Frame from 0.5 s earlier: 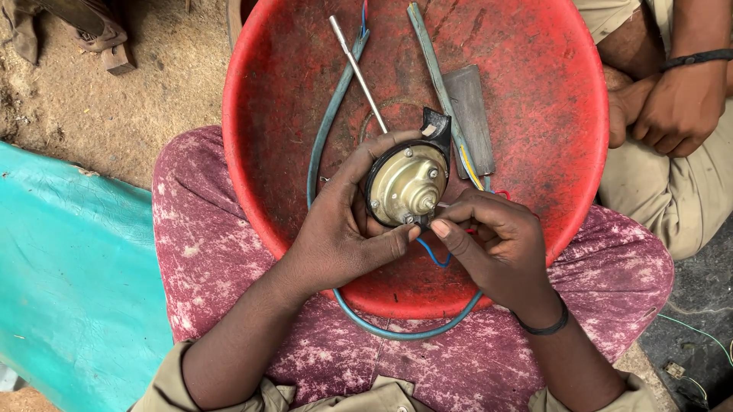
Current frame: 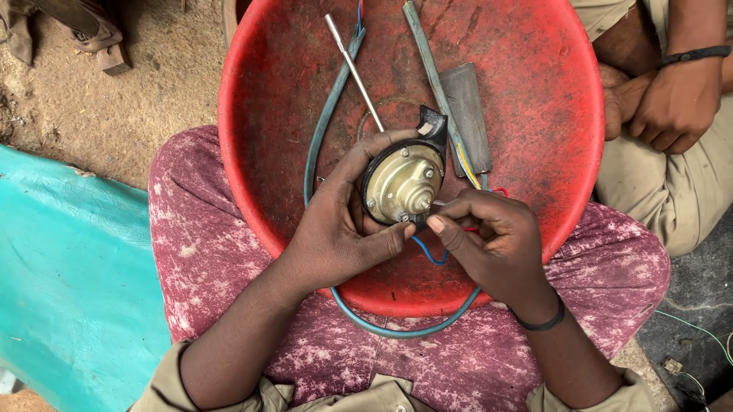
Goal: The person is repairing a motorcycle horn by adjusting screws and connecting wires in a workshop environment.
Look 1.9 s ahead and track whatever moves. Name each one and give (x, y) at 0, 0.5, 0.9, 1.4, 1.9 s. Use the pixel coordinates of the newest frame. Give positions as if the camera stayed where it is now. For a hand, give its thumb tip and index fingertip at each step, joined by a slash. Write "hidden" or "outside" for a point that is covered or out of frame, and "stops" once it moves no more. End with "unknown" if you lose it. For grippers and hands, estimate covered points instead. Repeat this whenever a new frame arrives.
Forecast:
brass and black motorcycle horn: (404, 180) (392, 174) (374, 169) (314, 148) (335, 135)
red-handled screwdriver: hidden (477, 210) (466, 215) (498, 186) (656, 208)
grey cable with blue and red wire leads: (439, 262) (438, 256) (482, 288) stops
left hand: (413, 231)/(408, 134) (406, 219)/(392, 127) (379, 175)/(373, 135) (270, 138)/(281, 110) (328, 153)/(302, 112)
right hand: (439, 222)/(441, 223) (710, 222)/(615, 197) (465, 235)/(480, 197) (511, 196)/(519, 181) (661, 202)/(663, 176)

